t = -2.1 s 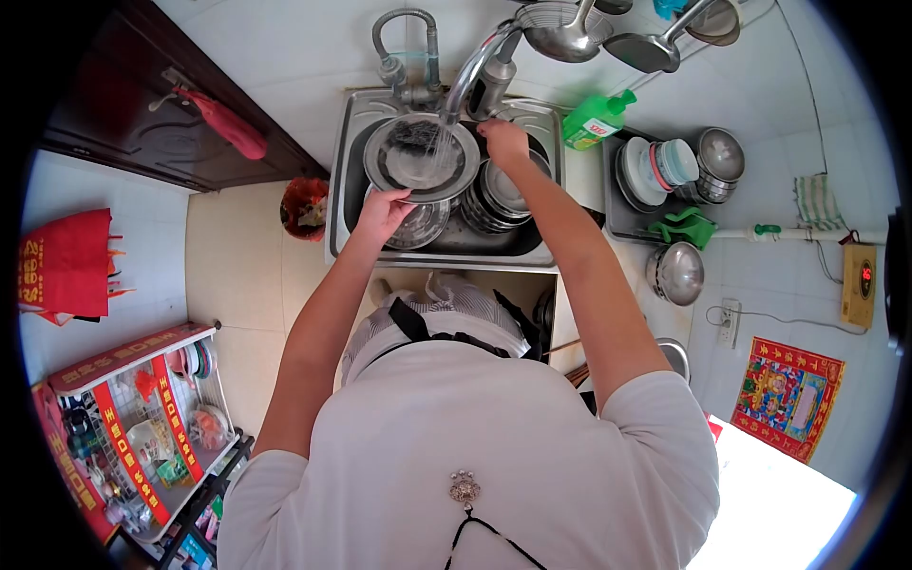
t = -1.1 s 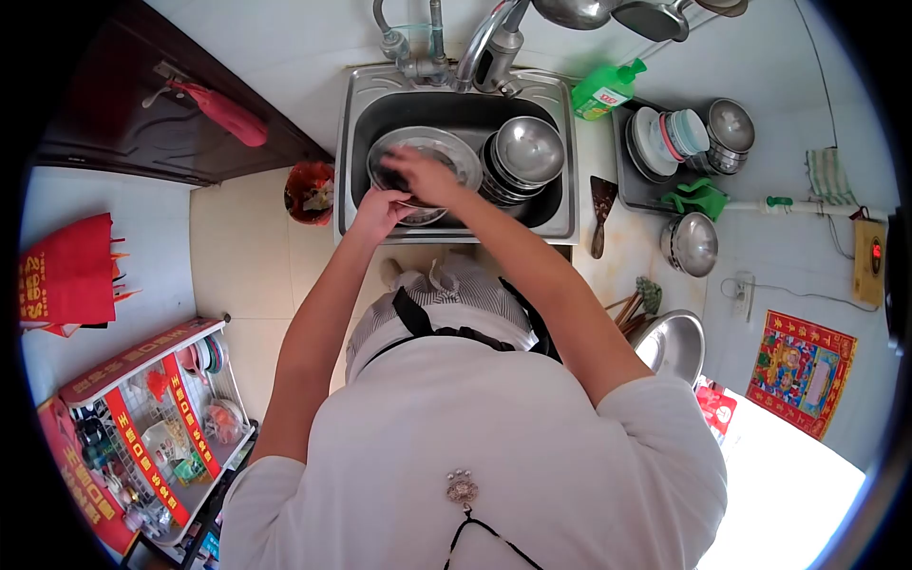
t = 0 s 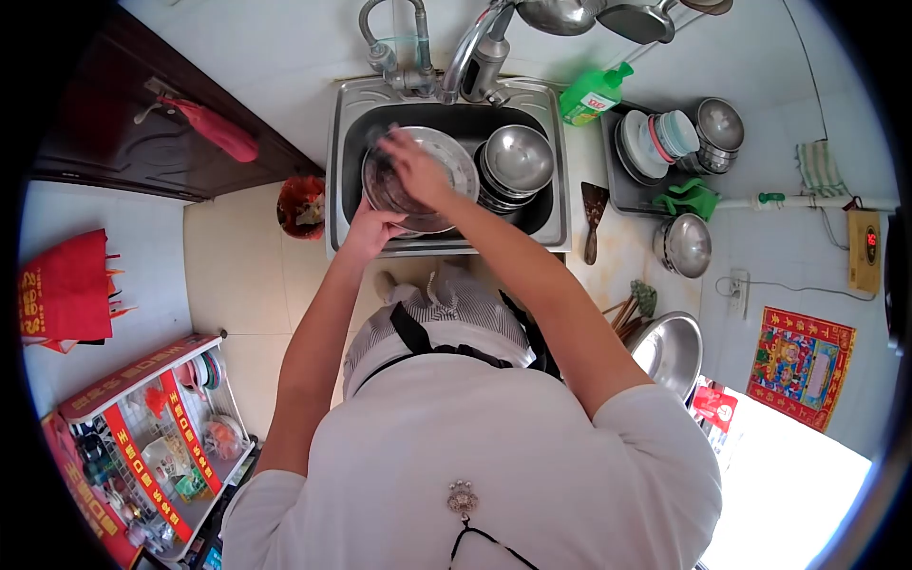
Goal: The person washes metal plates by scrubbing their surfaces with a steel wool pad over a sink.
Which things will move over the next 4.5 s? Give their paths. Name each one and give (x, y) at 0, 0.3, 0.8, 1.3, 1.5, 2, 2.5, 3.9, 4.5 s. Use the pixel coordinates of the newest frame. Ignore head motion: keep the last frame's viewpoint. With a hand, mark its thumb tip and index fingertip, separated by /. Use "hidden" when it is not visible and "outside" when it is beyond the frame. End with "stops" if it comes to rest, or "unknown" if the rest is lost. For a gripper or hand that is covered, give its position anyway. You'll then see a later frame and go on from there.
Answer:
round steel plate: (420, 180) (397, 168) (397, 170) (398, 151) (413, 156) (422, 177) (417, 186) (423, 158) (413, 167)
steel wool pad: (382, 140) (419, 181) (365, 198) (387, 206) (383, 197) (423, 149) (450, 183) (403, 155) (417, 128)
left hand: (400, 215)/(388, 183) (387, 208)/(372, 180) (386, 214)/(372, 186) (374, 196)/(380, 182) (358, 174)/(391, 171) (388, 189)/(402, 189) (381, 178)/(394, 181) (417, 194)/(417, 176) (411, 204)/(412, 185)
right hand: (398, 161)/(382, 143) (434, 194)/(418, 179) (381, 209)/(362, 193) (406, 210)/(384, 199) (396, 199)/(376, 187) (436, 169)/(420, 152) (458, 189)/(449, 176) (416, 167)/(406, 150) (427, 140)/(424, 124)

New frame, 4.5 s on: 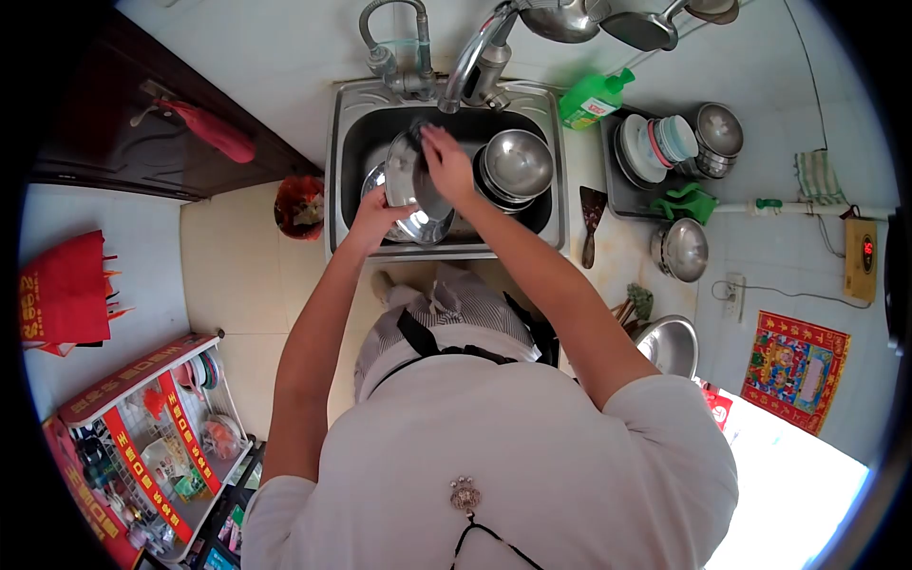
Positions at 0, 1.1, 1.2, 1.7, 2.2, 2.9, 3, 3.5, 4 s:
round steel plate: (413, 174) (399, 175) (408, 180) (413, 183) (391, 173) (386, 164) (390, 168) (406, 177) (411, 189)
steel wool pad: (418, 134) (393, 171) (380, 166) (386, 139) (437, 153) (431, 174) (428, 172) (354, 160) (390, 164)
left hand: (412, 212)/(412, 192) (388, 205)/(384, 188) (387, 210)/(384, 192) (366, 188)/(383, 180) (341, 182)/(360, 170) (333, 179)/(356, 168) (335, 180)/(358, 169) (355, 173)/(379, 167) (384, 201)/(385, 188)
right hand: (427, 146)/(424, 130) (403, 197)/(394, 175) (395, 187)/(384, 166) (397, 161)/(393, 145) (439, 168)/(440, 149) (436, 195)/(429, 172) (436, 195)/(427, 173) (367, 178)/(356, 163) (395, 176)/(387, 162)

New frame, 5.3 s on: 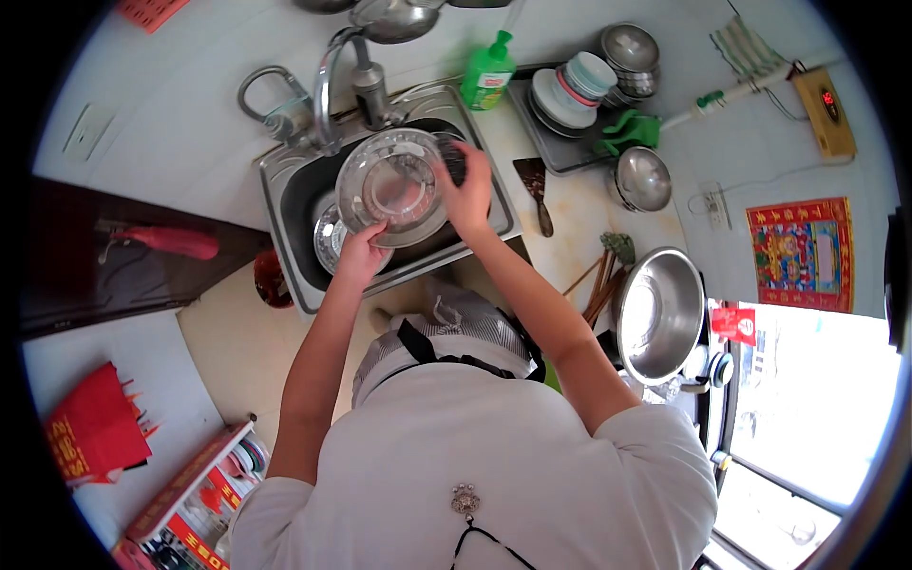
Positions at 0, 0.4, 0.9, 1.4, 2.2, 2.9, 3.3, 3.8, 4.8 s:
round steel plate: (396, 187) (469, 132) (481, 92) (479, 94) (418, 166) (342, 232) (321, 231) (332, 227) (301, 211)
steel wool pad: (450, 157) (456, 147) (477, 106) (478, 108) (409, 134) (305, 192) (320, 198) (281, 219) (326, 219)
left hand: (380, 222)/(381, 213) (451, 163)/(455, 155) (469, 124)/(466, 117) (471, 126)/(470, 118) (421, 210)/(407, 190) (346, 274)/(342, 248) (323, 275)/(320, 247) (322, 268)/(327, 245) (299, 249)/(302, 238)
right hand: (436, 164)/(458, 146) (479, 113)/(478, 102) (493, 29)/(491, 42) (508, 40)/(512, 28) (424, 148)/(406, 134) (329, 211)/(307, 193) (339, 215)/(323, 197) (303, 237)/(280, 225) (353, 228)/(329, 217)

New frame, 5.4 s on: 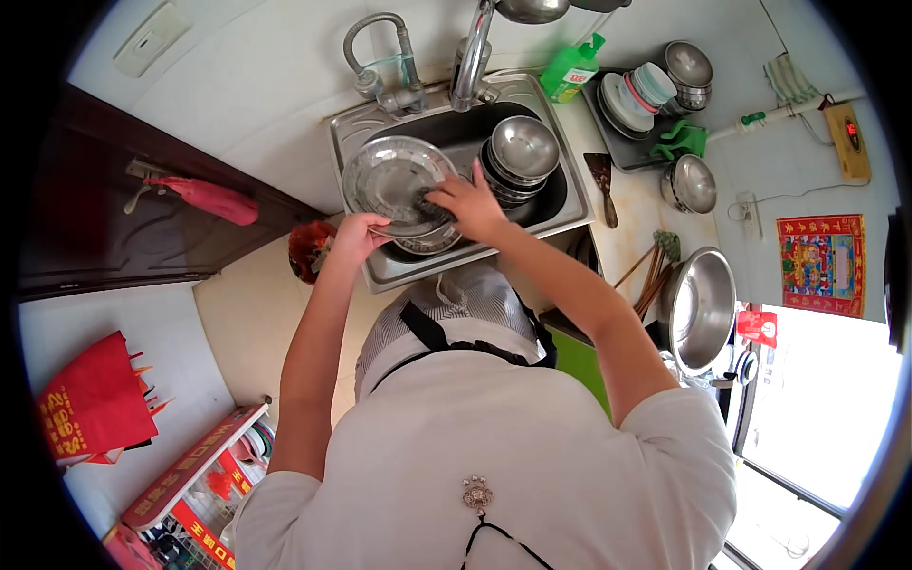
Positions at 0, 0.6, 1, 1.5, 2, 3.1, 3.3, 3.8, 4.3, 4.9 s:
round steel plate: (400, 185) (441, 200) (433, 186) (429, 197) (411, 169) (418, 188) (411, 203) (408, 180) (446, 209) (426, 203)
steel wool pad: (432, 199) (477, 182) (469, 148) (415, 150) (410, 183) (389, 171) (392, 164) (424, 157) (441, 229) (473, 235)
left hand: (383, 216)/(386, 214) (419, 205)/(415, 205) (419, 187)/(420, 189) (415, 212)/(415, 188) (387, 175)/(391, 167) (369, 185)/(396, 176) (374, 181)/(396, 174) (416, 210)/(413, 193) (425, 221)/(442, 208) (454, 225)/(453, 215)
right hand: (453, 225)/(432, 198) (474, 203)/(469, 186) (462, 158)/(476, 135) (422, 177)/(414, 151) (420, 212)/(408, 182) (397, 197)/(388, 176) (397, 172)/(391, 156) (425, 160)/(426, 147) (447, 214)/(435, 215) (478, 215)/(465, 220)

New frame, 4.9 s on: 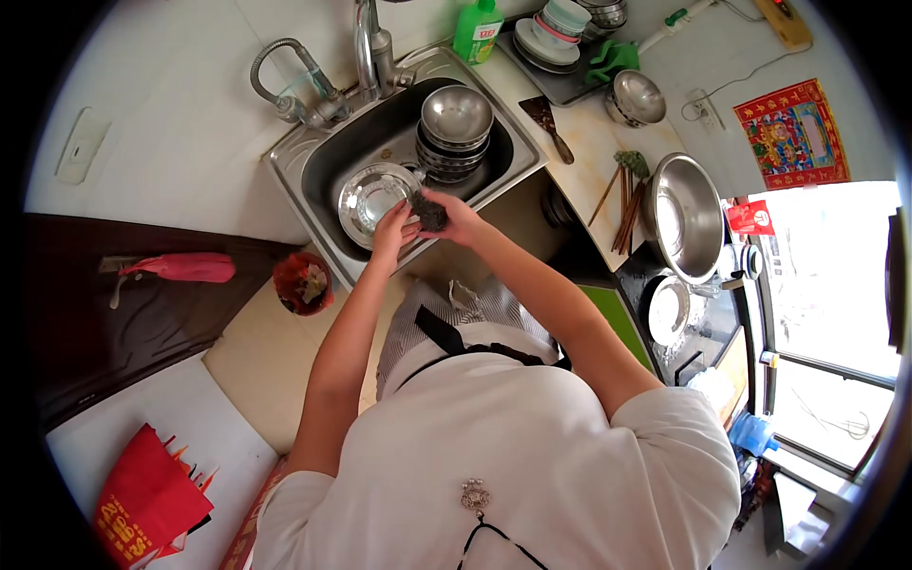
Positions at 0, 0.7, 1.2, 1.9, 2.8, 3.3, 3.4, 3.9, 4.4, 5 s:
steel wool pad: (429, 212) (611, 278) (660, 333) (678, 335) (684, 342) (682, 343) (682, 344) (681, 343) (682, 341) (691, 343)
left hand: (408, 209)/(406, 201) (603, 269)/(602, 251) (654, 324)/(660, 316) (663, 300)/(662, 289) (660, 287)/(659, 282) (655, 283)/(655, 283) (654, 283)/(655, 282) (655, 281)/(655, 280) (669, 296)/(664, 290) (679, 323)/(678, 308)
right hand: (426, 192)/(417, 201) (613, 274)/(610, 267) (661, 329)/(659, 328) (678, 330)/(673, 337) (687, 336)/(679, 344) (686, 337)/(678, 345) (686, 338)/(677, 346) (684, 338)/(676, 344) (682, 338)/(677, 345) (691, 341)/(686, 345)

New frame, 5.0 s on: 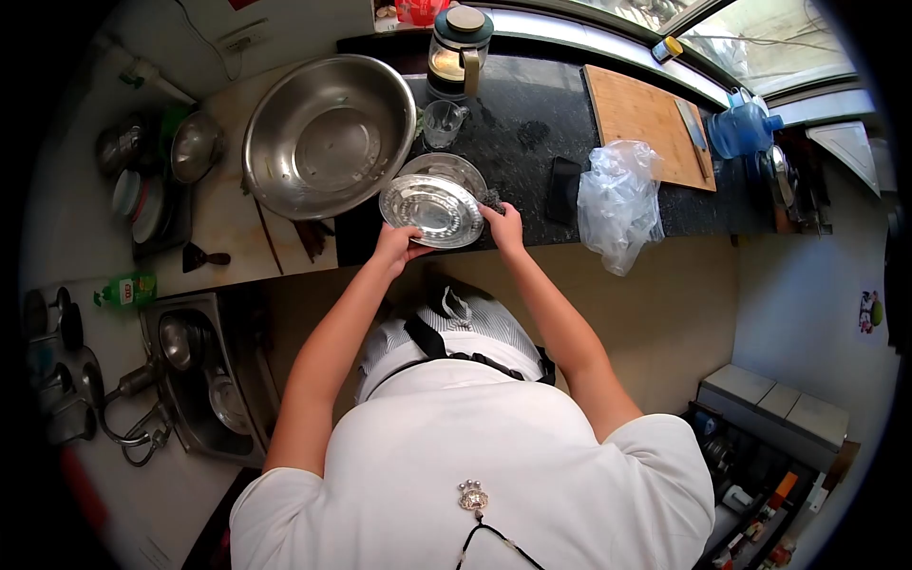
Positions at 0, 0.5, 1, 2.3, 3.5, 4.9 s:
round steel plate: (430, 211) (420, 220) (351, 281) (173, 420) (167, 416) (187, 449)
steel wool pad: (492, 201) (482, 194) (393, 254) (190, 440) (169, 407) (189, 423)
left hand: (421, 234)/(414, 212) (410, 237)/(417, 228) (356, 313)/(358, 298) (209, 428)/(201, 417) (195, 413)/(192, 414) (215, 450)/(207, 446)
right hand: (482, 206)/(494, 206) (476, 196)/(477, 199) (386, 263)/(390, 237) (199, 437)/(189, 442) (173, 407)/(164, 403) (199, 420)/(186, 422)

